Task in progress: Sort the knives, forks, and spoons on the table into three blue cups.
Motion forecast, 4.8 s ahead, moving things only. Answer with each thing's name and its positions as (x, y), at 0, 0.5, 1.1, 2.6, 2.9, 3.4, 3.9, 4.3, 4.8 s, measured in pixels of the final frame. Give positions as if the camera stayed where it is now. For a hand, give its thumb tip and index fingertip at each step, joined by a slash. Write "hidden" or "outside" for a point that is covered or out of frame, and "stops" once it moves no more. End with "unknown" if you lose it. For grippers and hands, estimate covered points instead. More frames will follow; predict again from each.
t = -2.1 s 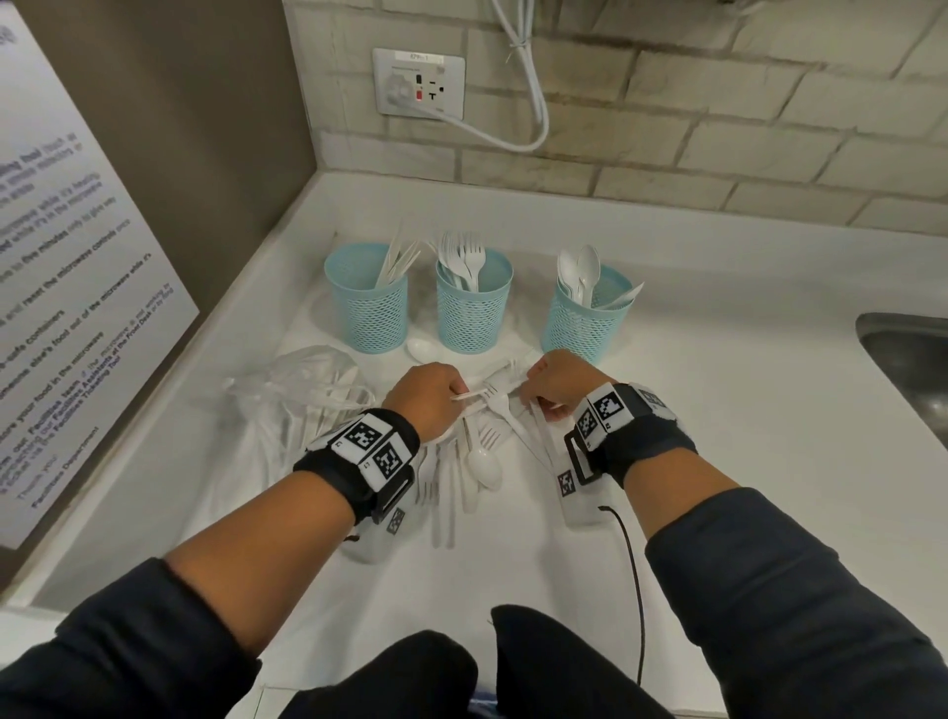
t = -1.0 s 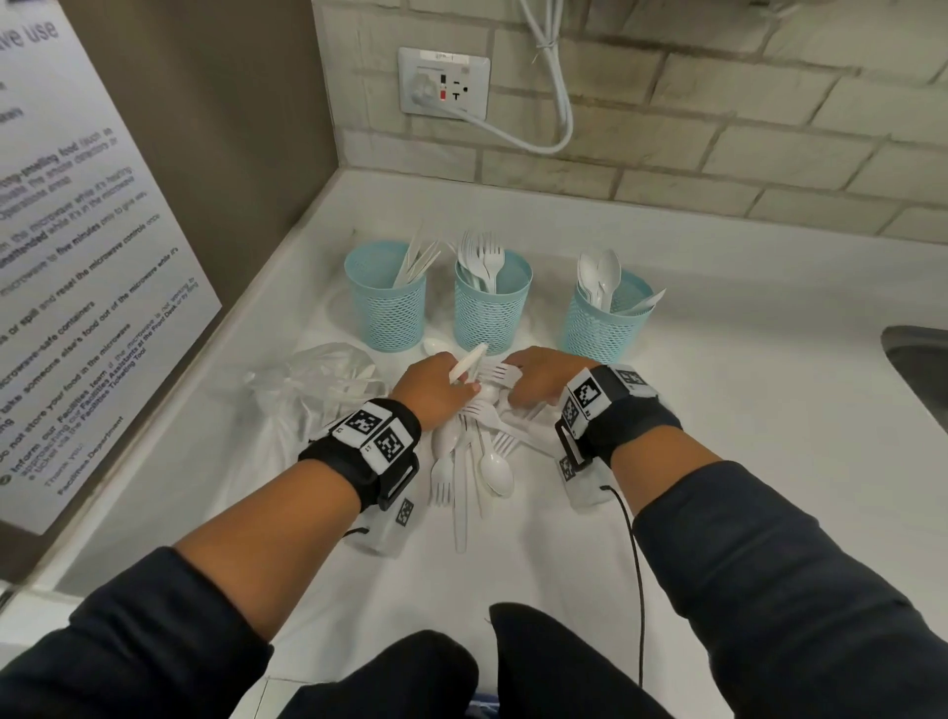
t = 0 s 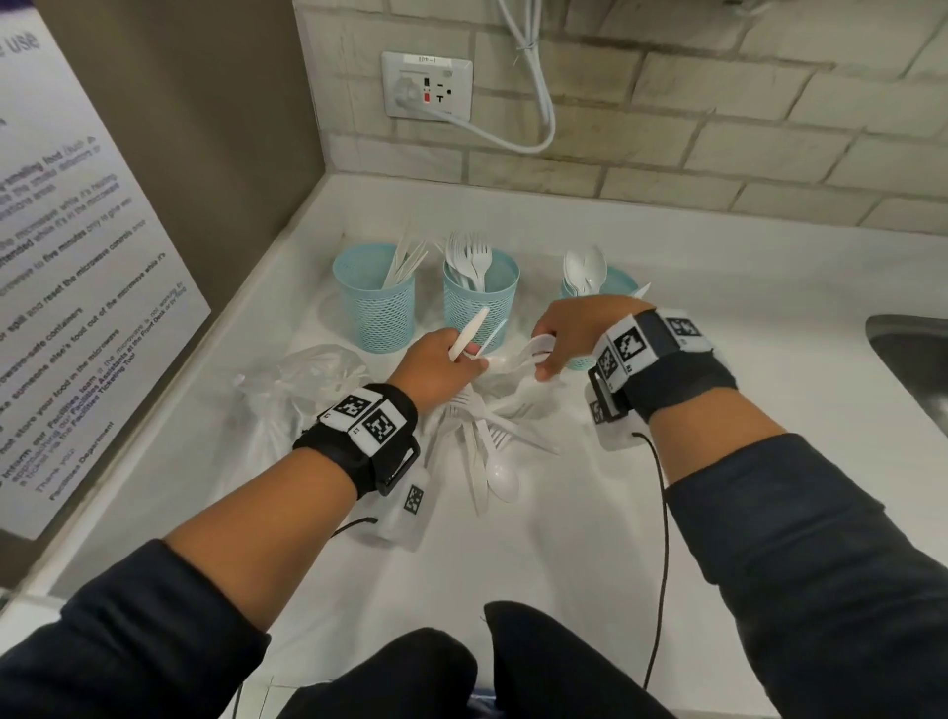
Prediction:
white plastic fork: (533, 348) (536, 276) (544, 314) (529, 248) hidden hidden hidden hidden hidden
white plastic knife: (465, 338) (470, 344) (455, 359) (445, 360) (443, 360) (451, 389) (451, 388) (456, 374) (432, 346)
pair of white plastic spoons: (501, 362) (496, 345) (471, 334) (456, 331) (453, 330) (453, 334) (459, 335) (416, 289) (350, 291)
left hand: (485, 355)/(477, 350) (492, 276)/(519, 323) (482, 319)/(488, 330) (457, 305)/(470, 309) (465, 311)/(473, 310) (464, 315)/(479, 308) (465, 312)/(485, 311) (410, 263)/(427, 260) (341, 256)/(354, 262)
right hand: (534, 378)/(541, 365) (526, 309)/(522, 307) (516, 308)/(507, 330) (504, 226)/(509, 245) (498, 233)/(521, 224) (470, 272)/(479, 283) (473, 288)/(475, 289) (445, 371)/(446, 377) (439, 310)/(440, 323)

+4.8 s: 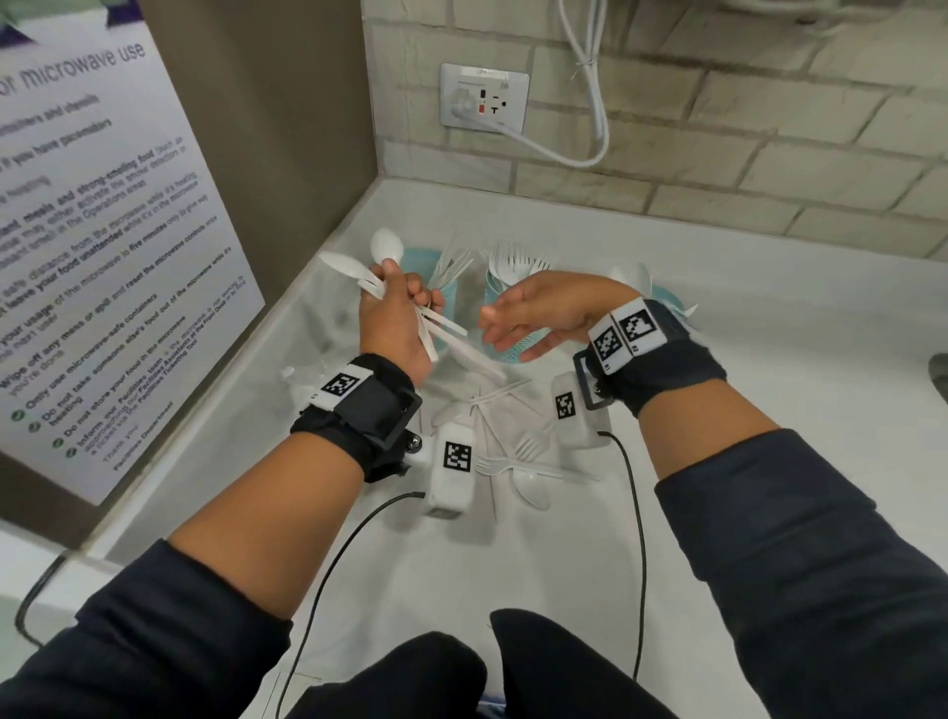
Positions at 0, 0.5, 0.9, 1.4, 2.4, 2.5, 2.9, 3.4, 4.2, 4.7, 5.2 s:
white plastic knife: (471, 353) (492, 265) (454, 256) (461, 247) hidden hidden hidden hidden hidden hidden hidden
pair of white plastic spoons: (397, 293) (395, 301) (411, 324) (423, 328) (525, 311) (532, 312) (556, 307) (698, 247) (678, 289) (667, 312) (667, 312)
left hand: (391, 259)/(403, 265) (390, 269)/(395, 274) (405, 285)/(421, 291) (421, 294)/(447, 296) (519, 323)/(536, 329) (528, 322)/(541, 331) (551, 324)/(566, 347) (554, 351)/(571, 360) (490, 388)/(484, 389) (481, 409)/(456, 375) (477, 434)/(457, 385)
right hand: (481, 318)/(481, 330) (535, 232)/(537, 232) (473, 200)/(458, 216) (458, 230)/(455, 220) (522, 291)/(520, 272) (528, 292)/(527, 278) (531, 299)/(546, 274) (747, 197)/(749, 189) (654, 262)/(657, 238) (563, 417)/(547, 394) (556, 438)/(564, 425)

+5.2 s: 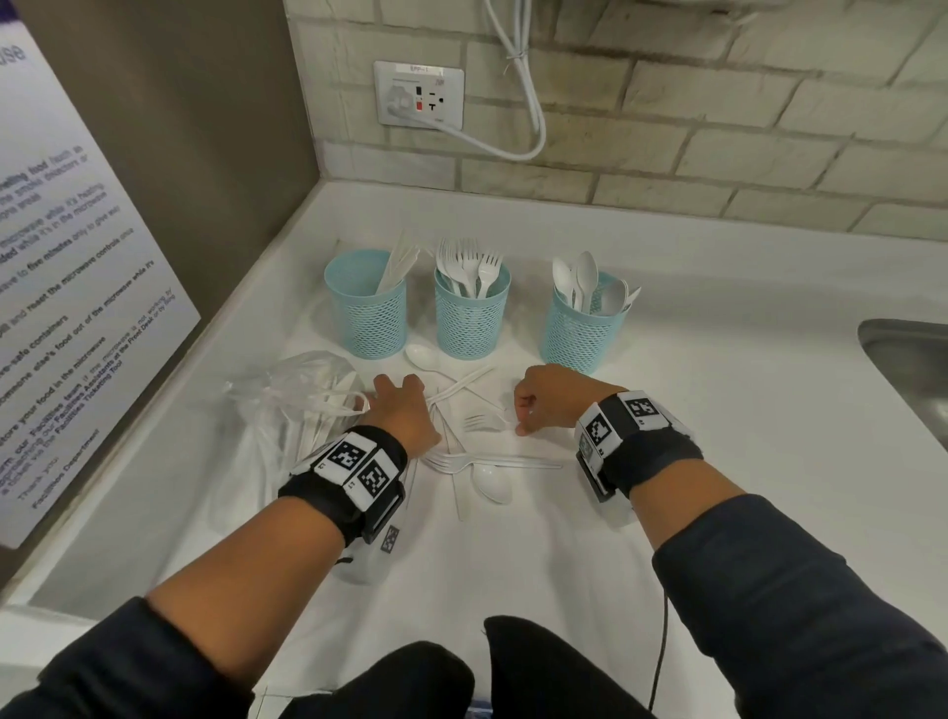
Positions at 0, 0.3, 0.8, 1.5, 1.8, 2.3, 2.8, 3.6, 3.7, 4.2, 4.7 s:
white plastic fork: (499, 422) (499, 400) (493, 386) (485, 367) (495, 363) (508, 406) (501, 412) (514, 386) (513, 387) (520, 349) (511, 362)
white plastic fork: hidden hidden hidden hidden hidden (455, 427) (450, 435) (436, 441) (433, 439) (425, 433) (427, 426)
white plastic fork: hidden hidden hidden (427, 411) (431, 409) (447, 394) (451, 408) (442, 411) (441, 409) (438, 408) (436, 399)
pair of white plastic spoons: (441, 371) (441, 371) (448, 370) (464, 358) (463, 364) (472, 402) (466, 396) (450, 391) (452, 389) (450, 382) (450, 368)
left hand: (436, 433)/(414, 386) (427, 435)/(409, 390) (427, 422)/(404, 361) (439, 407)/(422, 403) (439, 392)/(442, 389) (450, 376)/(456, 375) (471, 400)/(470, 383) (456, 396)/(466, 371) (458, 394)/(469, 370) (458, 391)/(466, 372) (455, 379)/(470, 357)
right hand: (516, 430)/(523, 417) (511, 418)/(522, 413) (468, 400)/(468, 362) (488, 407)/(495, 397) (480, 389)/(483, 401) (484, 412)/(478, 423) (469, 402)/(471, 416) (493, 374)/(489, 379) (493, 372)/(487, 370) (513, 327)/(505, 323) (495, 325)/(493, 328)

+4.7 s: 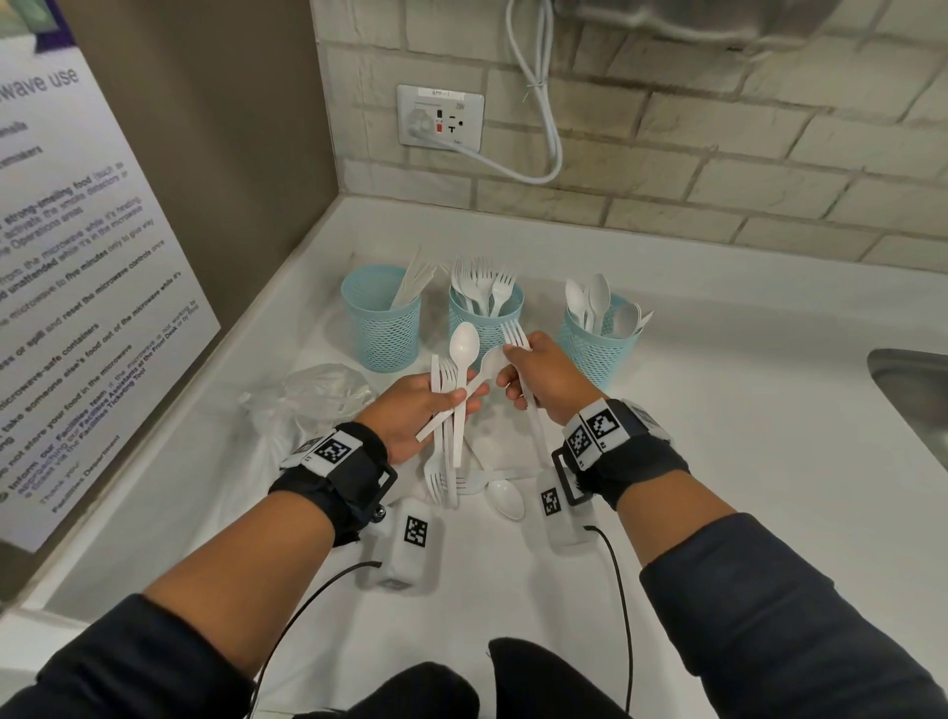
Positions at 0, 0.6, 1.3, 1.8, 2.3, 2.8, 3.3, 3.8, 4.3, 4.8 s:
white plastic fork: (526, 383) (516, 381) (526, 372) (535, 346) (560, 248) (514, 259) hidden hidden hidden hidden
white plastic fork: (437, 442) (442, 414) (459, 373) (493, 339) (543, 256) (508, 262) hidden hidden hidden hidden
white plastic fork: (447, 415) (439, 382) (426, 345) (441, 362) (442, 368) (446, 379) (443, 378) (466, 374) (475, 323) (523, 246)
pair of white plastic spoons: (462, 385) (448, 337) (424, 321) (433, 325) (445, 343) (446, 347) (446, 345) (473, 376) (488, 373) (475, 369)
left hand: (466, 397)/(482, 375) (449, 346)/(464, 319) (429, 327)/(437, 308) (442, 333)/(455, 309) (455, 348)/(470, 327) (454, 356)/(467, 334) (452, 350)/(466, 332) (485, 363)/(500, 352) (493, 373)/(506, 365) (481, 373)/(492, 364)
right hand: (508, 344)/(506, 347) (464, 385)/(468, 395) (491, 386)/(497, 391) (541, 302)/(528, 300) (560, 218)/(566, 203) (501, 247)/(503, 238) (492, 246)/(501, 233) (450, 317)/(449, 307) (486, 263)/(484, 274) (555, 214)/(557, 220)

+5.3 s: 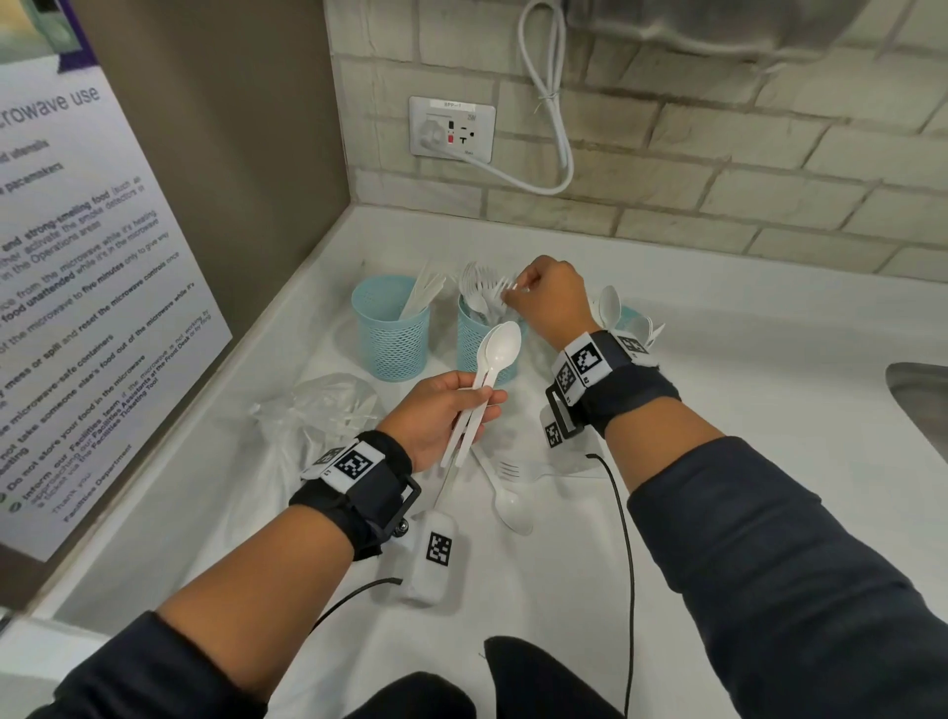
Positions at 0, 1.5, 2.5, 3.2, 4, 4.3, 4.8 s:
pair of white plastic spoons: (481, 388) (539, 368) (623, 318) (647, 332) stops
white plastic fork: (545, 471) (545, 471) (545, 471) (540, 479) (494, 448) (497, 441) (504, 449)
white plastic spoon: (498, 489) (498, 489) (498, 489) (498, 489) (500, 493) (509, 467) (480, 455)
left hand: (489, 391)/(496, 384) (520, 384)/(535, 376) (470, 412)/(484, 406) (460, 459)/(475, 434) (465, 471)/(444, 462) (461, 449)/(440, 446) (471, 444)/(484, 439)
right hand: (510, 293)/(520, 292) (545, 325)/(545, 319) (627, 306)/(620, 301) (534, 476)/(532, 453) (476, 479)/(503, 464) (495, 452)/(519, 460) (476, 438)/(478, 445)

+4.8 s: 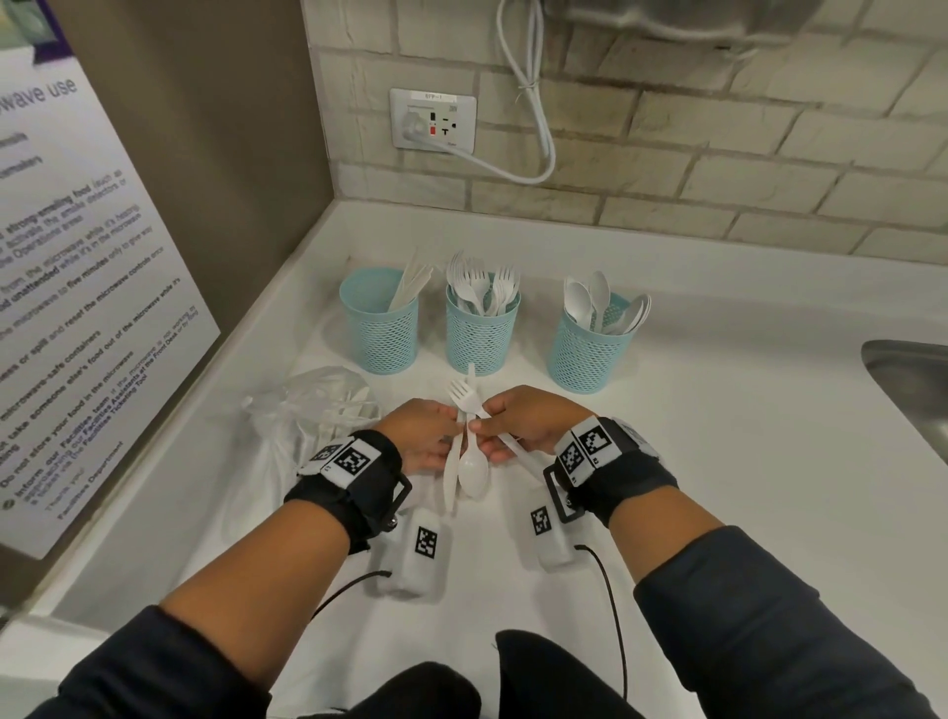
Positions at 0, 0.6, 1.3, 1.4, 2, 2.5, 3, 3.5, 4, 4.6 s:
white plastic fork: (496, 430) (482, 430) (513, 265) (506, 273) (475, 281) (463, 280) hidden hidden hidden hidden
white plastic spoon: (472, 442) (457, 439) (450, 417) (448, 417) (444, 408) (443, 384) (448, 381) (485, 365) (504, 397) (652, 263)
white plastic knife: (452, 463) (437, 462) (431, 446) (429, 446) (424, 430) (424, 405) (431, 390) (451, 388) (483, 379) (471, 371)
left hand: (463, 432)/(476, 426) (458, 435)/(456, 411) (450, 413)/(446, 394) (451, 413)/(444, 393) (446, 403)/(438, 384) (444, 383)/(448, 368) (446, 380)/(449, 370) (465, 380)/(466, 370) (498, 372)/(493, 366) (483, 354)/(488, 358)
right hand: (469, 426)/(471, 433) (453, 411)/(469, 443) (512, 259)/(523, 261) (503, 274)/(513, 260) (487, 283)/(492, 291) (476, 272)/(473, 284) (437, 349)/(454, 359) (489, 338)/(506, 315) (506, 408)/(506, 404) (639, 264)/(644, 266)

